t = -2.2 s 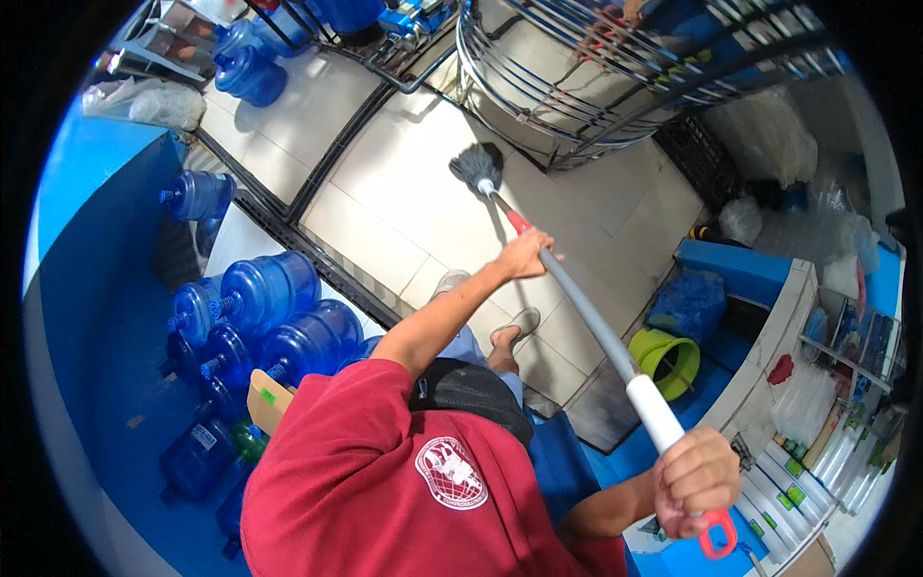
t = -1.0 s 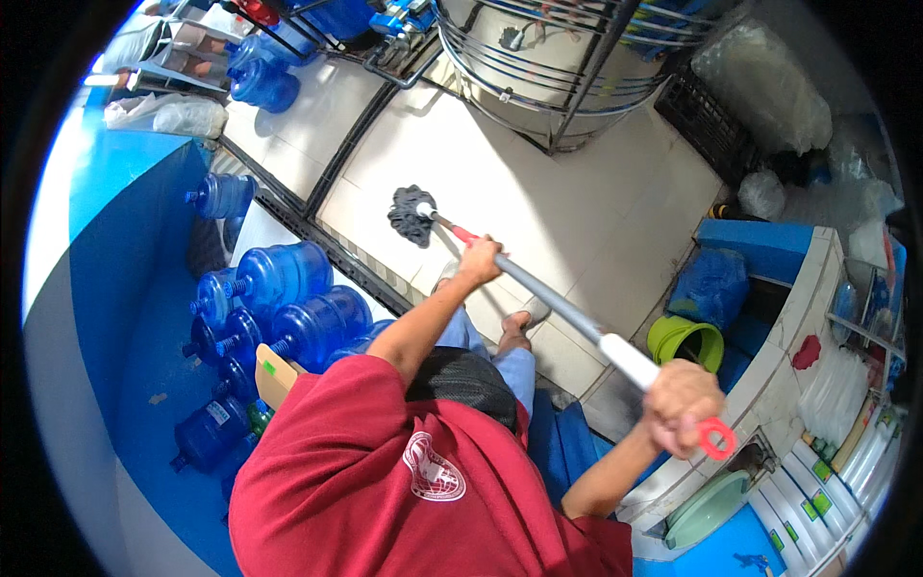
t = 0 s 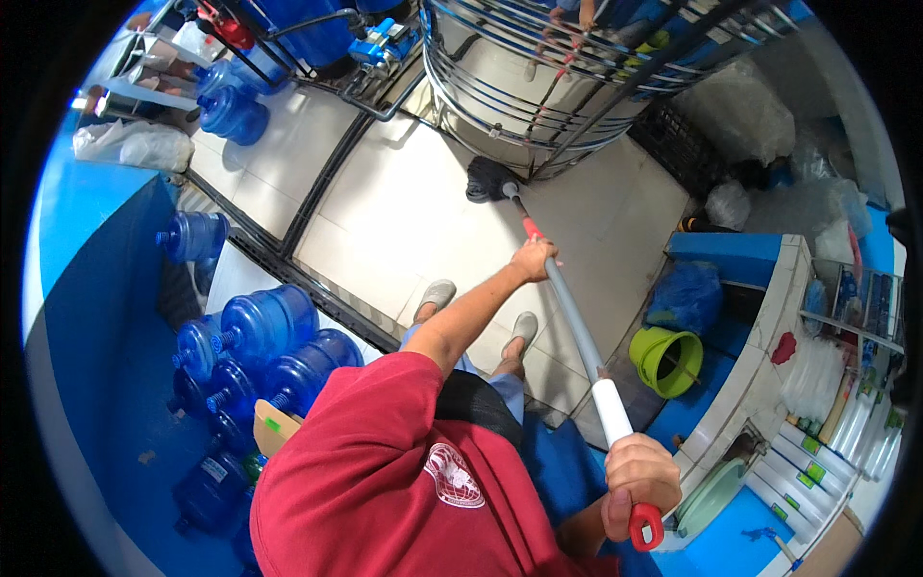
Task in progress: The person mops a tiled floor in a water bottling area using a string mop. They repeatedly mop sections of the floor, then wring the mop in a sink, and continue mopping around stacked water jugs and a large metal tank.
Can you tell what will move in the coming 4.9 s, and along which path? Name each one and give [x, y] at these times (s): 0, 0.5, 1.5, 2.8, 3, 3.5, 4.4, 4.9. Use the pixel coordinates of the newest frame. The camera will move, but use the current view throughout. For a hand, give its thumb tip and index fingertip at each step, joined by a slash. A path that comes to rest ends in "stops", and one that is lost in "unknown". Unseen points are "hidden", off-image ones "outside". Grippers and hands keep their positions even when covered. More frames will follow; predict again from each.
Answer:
string mop with grey and red handle: [558, 284] [685, 397] [545, 258] [437, 211] [464, 233] [636, 378] [441, 219] [396, 264]
left hand: [560, 265]/[548, 258] [661, 393]/[657, 383] [524, 240]/[519, 234] [437, 196]/[440, 189] [470, 220]/[461, 215] [610, 368]/[609, 360] [435, 213]/[433, 196] [403, 261]/[394, 255]
right hand: [612, 495]/[619, 495] [839, 524]/[824, 520] [675, 425]/[678, 424] [507, 366]/[514, 370] [563, 408]/[570, 408] [749, 548]/[733, 543] [552, 328]/[558, 337] [560, 259]/[568, 277]

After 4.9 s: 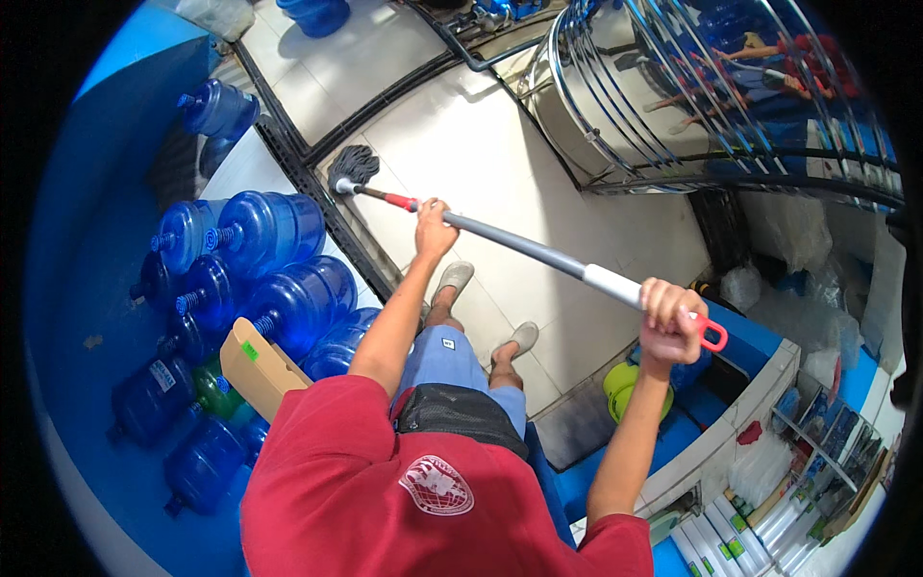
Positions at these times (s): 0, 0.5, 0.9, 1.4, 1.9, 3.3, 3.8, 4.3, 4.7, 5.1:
string mop with grey and red handle: [476, 228] [504, 242] [575, 269] [584, 381] [654, 453] [661, 465] [667, 459] [631, 449] [544, 343] [519, 235]
left hand: [457, 221]/[449, 211] [487, 196]/[482, 191] [544, 223]/[537, 213] [539, 341]/[527, 335] [627, 445]/[627, 437] [632, 442]/[631, 430] [633, 440]/[632, 432] [580, 405]/[579, 397] [483, 287]/[485, 260] [472, 197]/[473, 187]
right hand: [686, 313]/[678, 328] [589, 430]/[590, 432] [661, 430]/[657, 427] [706, 459]/[703, 458] [746, 538]/[738, 541] [736, 558]/[729, 560] [765, 527]/[762, 527] [693, 553]/[695, 548] [609, 469]/[619, 475] [601, 358]/[611, 366]

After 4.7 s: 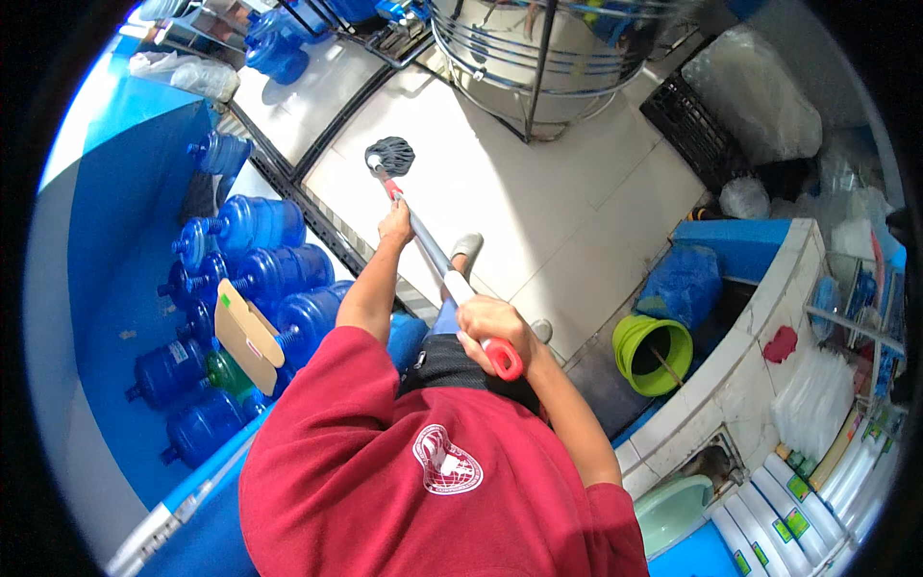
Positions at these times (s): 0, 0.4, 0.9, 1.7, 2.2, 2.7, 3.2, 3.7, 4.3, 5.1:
string mop with grey and red handle: [424, 237] [377, 149] [473, 84] [530, 93] [570, 199] [590, 194] [524, 148] [542, 265] [561, 336] [466, 227]
left hand: [407, 226]/[405, 202] [380, 153]/[382, 146] [498, 116]/[489, 112] [519, 131]/[512, 128] [562, 247]/[556, 253] [559, 236]/[549, 238] [494, 173]/[487, 172] [524, 271]/[519, 271] [548, 331]/[547, 337] [445, 210]/[442, 213]
right hand: [461, 335]/[476, 342] [375, 177]/[381, 178] [512, 63]/[525, 74] outside [608, 62]/[619, 59] [724, 46]/[708, 35] [708, 71]/[705, 60] [641, 137]/[644, 126] [617, 263]/[620, 240] [590, 289]/[610, 279]

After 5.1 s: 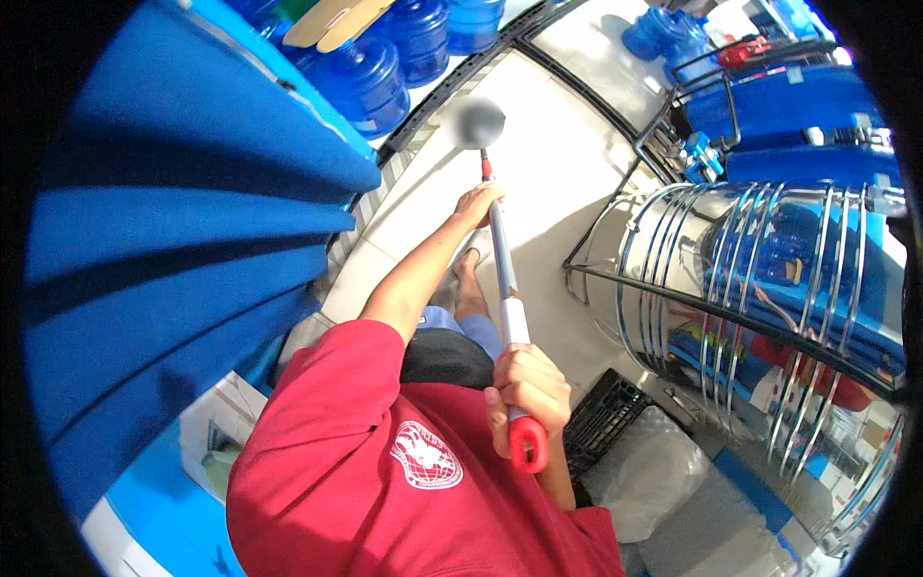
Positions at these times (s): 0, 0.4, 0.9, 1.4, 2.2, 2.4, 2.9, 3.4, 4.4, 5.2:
string mop with grey and red handle: [499, 237] [560, 183] [549, 118] [564, 145] [336, 446] [358, 407] [395, 263] [387, 301] [537, 183] [445, 312]
left hand: [500, 202]/[497, 199] [536, 184]/[543, 180] [531, 124]/[538, 115] [556, 185]/[555, 174] [326, 420]/[335, 426] [346, 384]/[352, 381] [399, 222]/[405, 222] [394, 264]/[404, 263] [535, 185]/[541, 182] [412, 307]/[419, 311]
right hand: [489, 388]/[504, 405] [613, 292]/[605, 308] [575, 155]/[579, 166] [518, 113]/[521, 121] outside outside [345, 418]/[344, 419] [301, 468]/[302, 471] [456, 192]/[446, 203] [239, 463]/[233, 441]

